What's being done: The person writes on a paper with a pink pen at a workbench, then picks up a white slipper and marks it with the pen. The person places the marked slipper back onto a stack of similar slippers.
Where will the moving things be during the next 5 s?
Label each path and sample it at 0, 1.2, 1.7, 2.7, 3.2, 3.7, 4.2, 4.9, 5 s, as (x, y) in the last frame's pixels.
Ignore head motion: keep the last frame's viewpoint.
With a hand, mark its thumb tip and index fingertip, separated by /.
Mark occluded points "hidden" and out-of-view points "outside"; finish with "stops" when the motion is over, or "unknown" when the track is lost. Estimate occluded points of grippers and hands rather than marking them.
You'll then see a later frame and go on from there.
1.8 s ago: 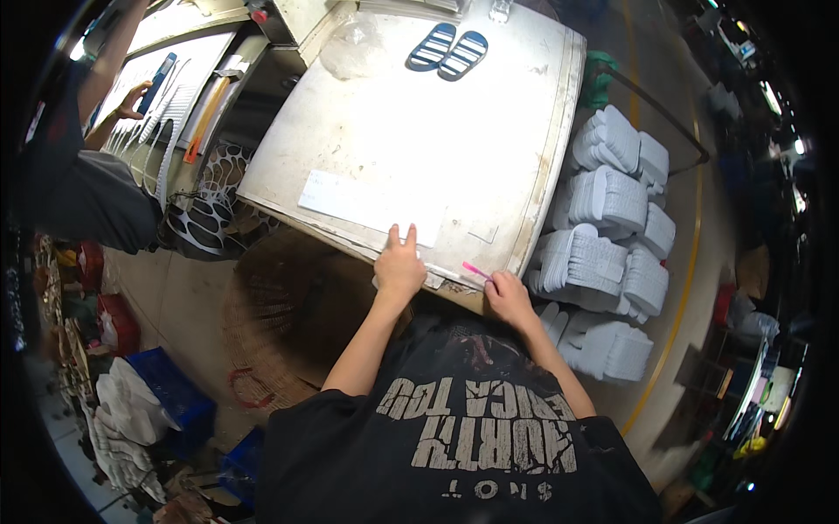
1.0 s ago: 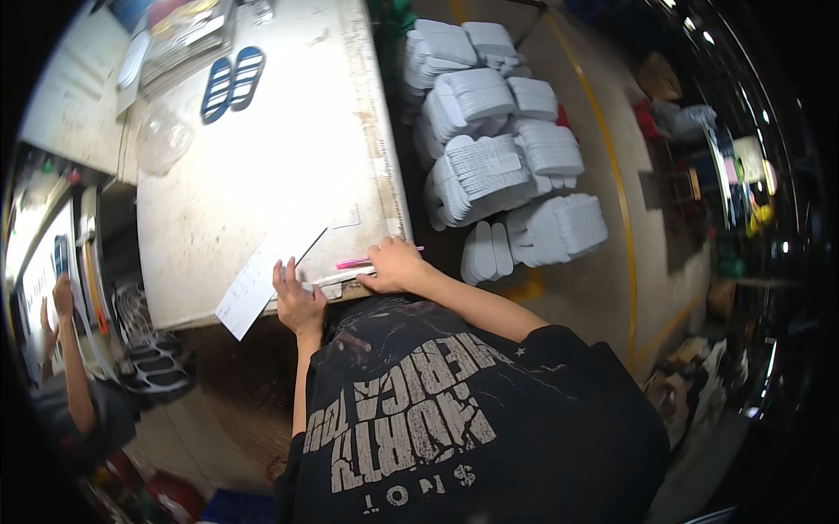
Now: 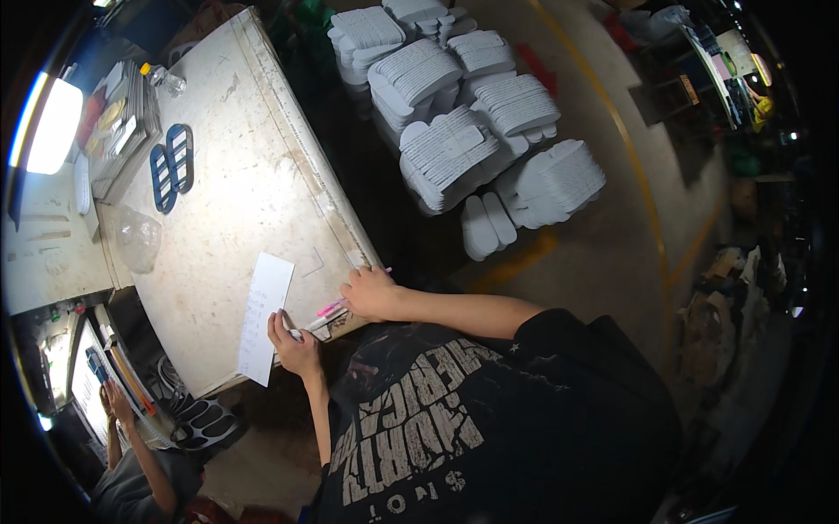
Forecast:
pink pen: (336, 308) (329, 308) (318, 308) (431, 162) (439, 156) (422, 184) (418, 180) (360, 239) (341, 295)
small white paper tag: (467, 139) (467, 139) (467, 139) (467, 139) (467, 139) (462, 156) (451, 157) (317, 197) (296, 283)
small white lighter-like stick: (294, 333) hidden hidden (311, 337) (305, 332) (306, 335) (307, 334) hidden hidden
left hand: (297, 331)/(278, 312) (316, 307)/(325, 319) (305, 302)/(315, 320) (290, 307)/(312, 318) (289, 305)/(309, 317) (294, 305)/(311, 317) (293, 305)/(310, 311) (306, 297)/(320, 300) (309, 300)/(319, 303)
right hand: (344, 307)/(354, 292) (335, 310)/(341, 302) (326, 307)/(331, 302) (440, 176)/(446, 160) (450, 170)/(455, 157) (440, 194)/(446, 172) (431, 201)/(435, 173) (371, 233)/(350, 213) (353, 279)/(336, 271)

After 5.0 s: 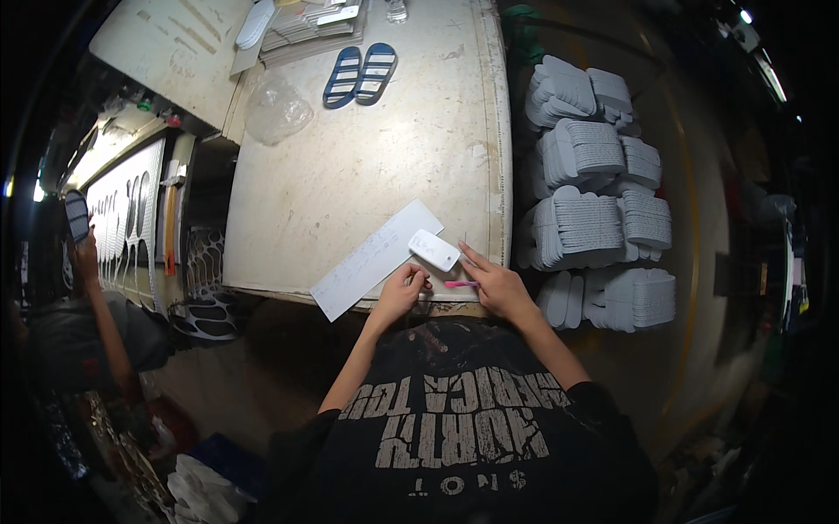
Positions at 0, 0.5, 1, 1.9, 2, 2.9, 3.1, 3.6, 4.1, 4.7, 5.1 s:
pink pen: (461, 284) (460, 299) (528, 242) (501, 267) (498, 265) (477, 275) (476, 276) (481, 274) (479, 274) (485, 278) (486, 281)
small white paper tag: (434, 249) (423, 258) (423, 258) (442, 266) (441, 267) (433, 260) (432, 261) (434, 260) (436, 261) (452, 245) (452, 245)
small white lighter-like stick: hidden hidden hidden (383, 311) (382, 310) hidden hidden hidden hidden (396, 284) (400, 284)
left hand: (421, 270)/(425, 278) (447, 297)/(442, 299) (416, 280)/(414, 271) (430, 296)/(440, 273) (430, 297)/(441, 275) (426, 293)/(436, 273) (425, 292)/(436, 273) (426, 292)/(436, 274) (423, 293)/(435, 273) (404, 273)/(401, 258) (411, 278)/(405, 266)
right hand: (482, 277)/(470, 262) (462, 304)/(463, 298) (526, 242)/(523, 235) (461, 248)/(464, 261) (460, 248)/(463, 265) (448, 256)/(457, 265) (447, 256)/(456, 265) (450, 253)/(457, 263) (452, 252)/(457, 264) (457, 251)/(462, 259) (450, 259)/(453, 265)

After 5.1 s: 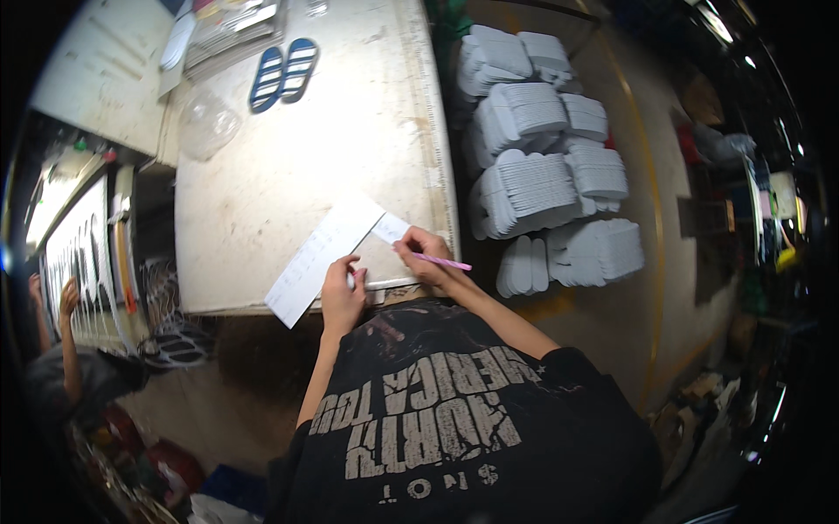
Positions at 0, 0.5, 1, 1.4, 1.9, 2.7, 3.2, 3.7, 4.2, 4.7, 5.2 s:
pink pen: (438, 261) (434, 256) (428, 257) (404, 240) (381, 236) (376, 241) (379, 239) (377, 239) (377, 238) (373, 234) (387, 220)
left hand: (361, 271)/(353, 260) (360, 280)/(341, 260) (358, 286)/(340, 264) (363, 287)/(348, 257) (365, 289)/(348, 257) (365, 290)/(349, 260) (366, 290)/(349, 259) (366, 290)/(348, 259) (366, 289)/(349, 259) (366, 289)/(349, 259) (368, 282)/(352, 256)
right hand: (396, 245)/(402, 250) (400, 238)/(395, 251) (392, 239)/(391, 248) (363, 228)/(375, 240) (346, 221)/(357, 233) (341, 225)/(355, 235) (345, 221)/(357, 234) (344, 222)/(357, 234) (344, 221)/(358, 233) (339, 216)/(352, 228) (353, 213)/(359, 232)

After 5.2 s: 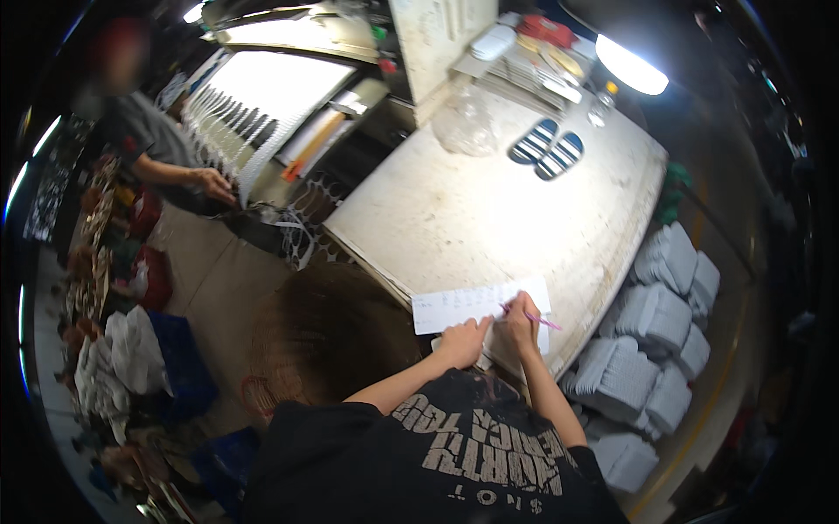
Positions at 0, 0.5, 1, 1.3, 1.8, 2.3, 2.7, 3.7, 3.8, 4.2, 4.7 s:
pink pen: (535, 318) (537, 339) (535, 339) (534, 347) (515, 344) (516, 346) (514, 348) stops
small white lighter-like stick: hidden (486, 337) (482, 329) (471, 325) (460, 318) (476, 324) stops
left hand: (478, 344)/(485, 318) (496, 337)/(489, 329) (492, 325)/(487, 326) (484, 323)/(479, 323) (475, 320)/(476, 324) (487, 328)/(483, 327) (486, 320)/(485, 324) (483, 329)/(481, 329) stops
right hand: (520, 293)/(509, 308) (534, 317)/(517, 335) (525, 320)/(516, 335) (506, 329)/(509, 337) (504, 331)/(494, 331) (504, 328)/(490, 331) (500, 329)/(493, 333) (493, 332)/(492, 338) stops

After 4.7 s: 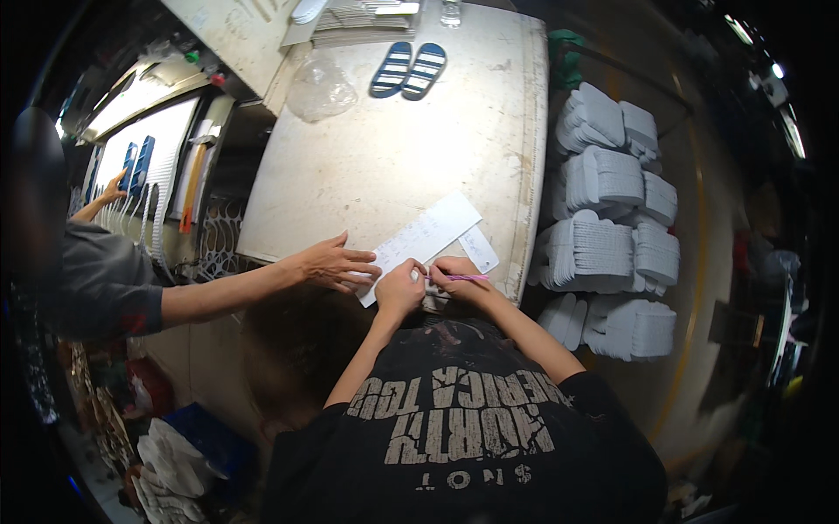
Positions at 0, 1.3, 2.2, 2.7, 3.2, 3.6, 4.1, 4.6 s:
pink pen: (460, 278) (499, 344) (502, 369) (498, 368) (498, 366) (497, 365) (496, 359) (477, 282)
small white lighter-like stick: (416, 275) (460, 321) (463, 368) (464, 370) (464, 367) (462, 366) (440, 369) (415, 373)
left hand: (420, 270)/(421, 273) (466, 319)/(465, 314) (469, 366)/(467, 362) (471, 369)/(467, 366) (470, 367)/(465, 365) (467, 366)/(462, 365) (446, 351)/(445, 351) (416, 351)/(416, 345)
right hand: (431, 271)/(434, 279) (481, 335)/(483, 336) (491, 363)/(485, 367) (491, 360)/(484, 367) (491, 359)/(483, 366) (489, 358)/(480, 366) (494, 345)/(479, 356) (479, 299)/(471, 306)

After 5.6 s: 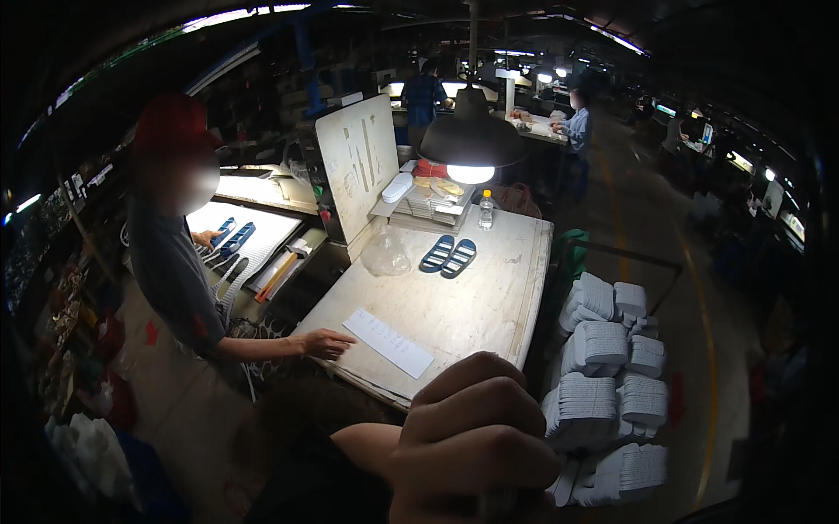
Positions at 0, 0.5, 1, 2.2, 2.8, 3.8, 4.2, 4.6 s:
pink pen: (469, 412) (469, 410) (471, 410) (473, 424) (490, 431) (464, 391) (443, 370) (441, 368)
small white lighter-like stick: (496, 504) (444, 343) hidden (422, 431) hidden hidden hidden hidden
left hand: (560, 514)/outside (491, 510)/outside (406, 424)/(406, 384) (416, 439)/(430, 428) (336, 451)/(357, 462) (303, 421)/(333, 431) (307, 411)/(341, 419) (308, 411)/(346, 421)
right hand: (465, 425)/(461, 430) (468, 426)/(462, 431) (471, 425)/(464, 430) (472, 438)/(464, 440) (483, 445)/(474, 447) (459, 410)/(452, 414) (438, 382)/(434, 387) (437, 382)/(432, 387)

